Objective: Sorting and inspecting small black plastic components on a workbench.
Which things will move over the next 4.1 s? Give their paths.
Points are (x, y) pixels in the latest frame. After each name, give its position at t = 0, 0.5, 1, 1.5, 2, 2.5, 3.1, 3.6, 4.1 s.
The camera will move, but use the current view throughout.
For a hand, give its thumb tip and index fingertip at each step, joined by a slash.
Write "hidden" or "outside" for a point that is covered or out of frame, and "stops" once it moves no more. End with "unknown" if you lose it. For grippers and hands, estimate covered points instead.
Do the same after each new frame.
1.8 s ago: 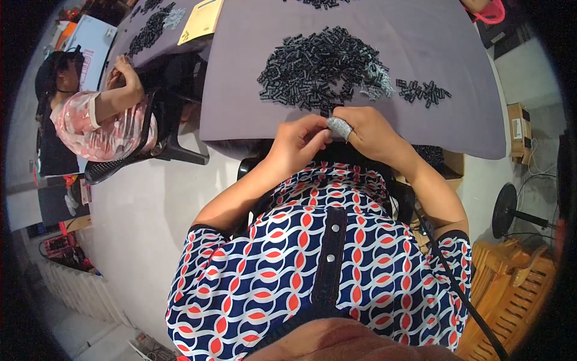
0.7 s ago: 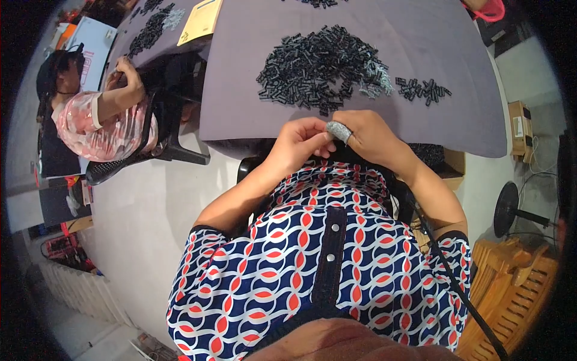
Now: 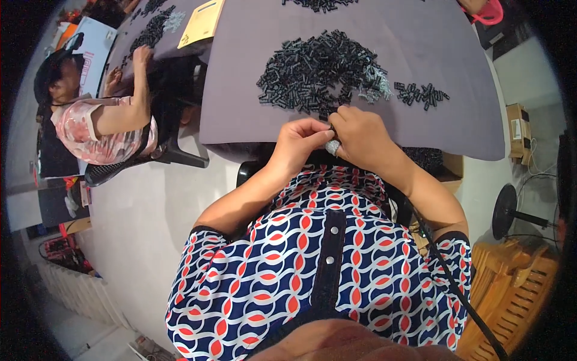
small black plastic component: (333, 130) (339, 147) hidden hidden hidden hidden hidden hidden hidden
left hand: (328, 133)/(331, 131) (336, 149)/(341, 155) (317, 116)/(320, 109) (309, 121)/(311, 116) (305, 122)/(307, 116) (306, 107)/(309, 100) (332, 99)/(333, 96) (341, 94)/(343, 85) (327, 71)/(330, 62)
right hand: (333, 139)/(339, 128) (339, 157)/(347, 147) (412, 95)/(412, 77) (373, 105)/(373, 99) (382, 108)/(379, 99) (389, 112)/(383, 101) (377, 112)/(378, 104) (381, 113)/(378, 100) (372, 102)/(367, 92)

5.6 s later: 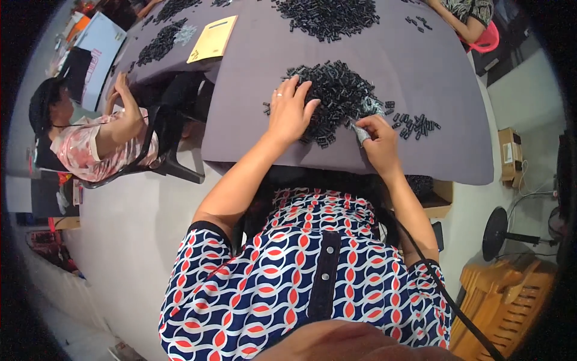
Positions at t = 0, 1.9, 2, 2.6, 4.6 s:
small black plastic component: hidden hidden hidden (274, 133) (311, 177)
left hand: (315, 101)/(307, 83) (283, 137)/(274, 110) (285, 139)/(275, 109) (275, 139)/(273, 129) (306, 175)/(315, 178)
right hand: (360, 132)/(359, 125) (353, 126)/(353, 118) (353, 125)/(353, 118) (351, 125)/(351, 117) (324, 182)/(316, 174)

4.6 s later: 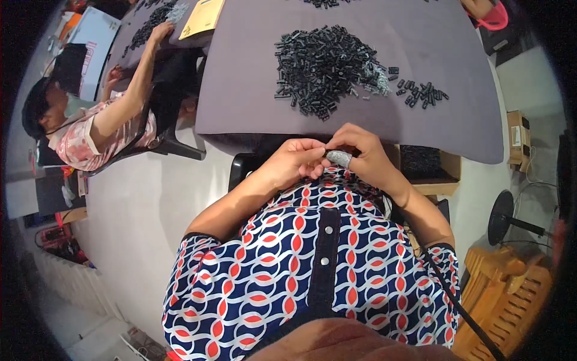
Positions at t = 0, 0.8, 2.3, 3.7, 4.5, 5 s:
small black plastic component: (325, 150) (313, 135) (318, 125) (326, 125) (327, 132) (326, 127)
left hand: (320, 147)/(329, 150) (305, 135)/(311, 136) (309, 126)/(315, 125) (324, 129)/(326, 123) (321, 134)/(329, 132) (317, 127)/(325, 124)
right hand: (338, 154)/(330, 146) (338, 122)/(331, 113) (329, 122)/(325, 116) (336, 126)/(330, 120) (333, 131)/(337, 127) (323, 139)/(331, 127)

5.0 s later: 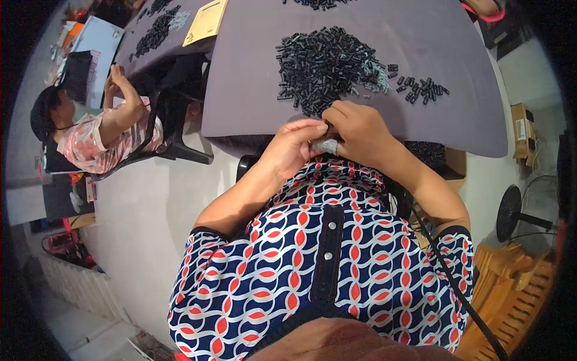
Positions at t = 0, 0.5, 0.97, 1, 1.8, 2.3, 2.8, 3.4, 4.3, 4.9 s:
small black plastic component: hidden hidden hidden hidden (293, 111) (298, 117) (303, 121) (321, 128) stops
left hand: (318, 127)/(325, 123) (318, 132)/(327, 132) (301, 116)/(299, 109) (298, 113)/(295, 106) (292, 115)/(289, 109) (296, 120)/(297, 117) (300, 125)/(303, 120) (317, 131)/(321, 129) stops
right hand: (324, 137)/(331, 125) (323, 137)/(325, 124) (376, 106)/(377, 87) (384, 102)/(385, 83) (344, 113)/(338, 105) (348, 113)/(347, 107) (350, 114)/(343, 108) (331, 128)/(329, 121) (360, 111)/(353, 99) (383, 121)/(371, 100)

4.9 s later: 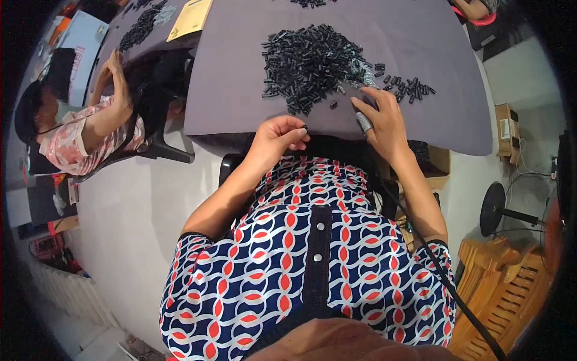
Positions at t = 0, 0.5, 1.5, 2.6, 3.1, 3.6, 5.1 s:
left hand: (302, 130)/(305, 128) (302, 130)/(305, 128) (307, 130)/(309, 129) (320, 168)/(325, 163) (304, 130)/(308, 130) (309, 132)/(313, 130) (309, 132)/(315, 134)
right hand: (369, 120)/(357, 100) (371, 125)/(361, 104) (359, 122)/(355, 110) (326, 163)/(322, 149) (341, 108)/(336, 100) (324, 130)/(318, 126) (330, 131)/(315, 114)

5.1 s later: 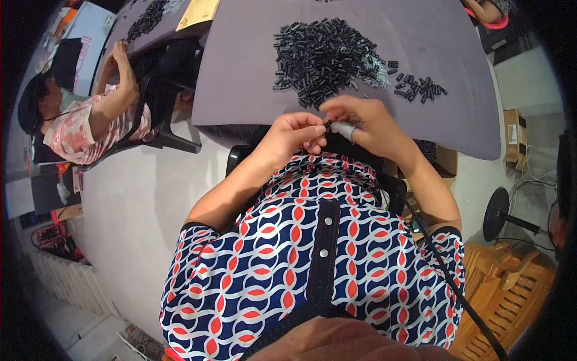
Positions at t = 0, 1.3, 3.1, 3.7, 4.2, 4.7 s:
left hand: (320, 127)/(325, 129) (324, 126)/(330, 127) (272, 97)/(270, 93) (283, 88)/(278, 84) (281, 86)/(276, 84) (278, 85)/(274, 83)
right hand: (340, 127)/(326, 109) (330, 133)/(335, 121) (371, 103)/(371, 97) (363, 103)/(363, 96) stops

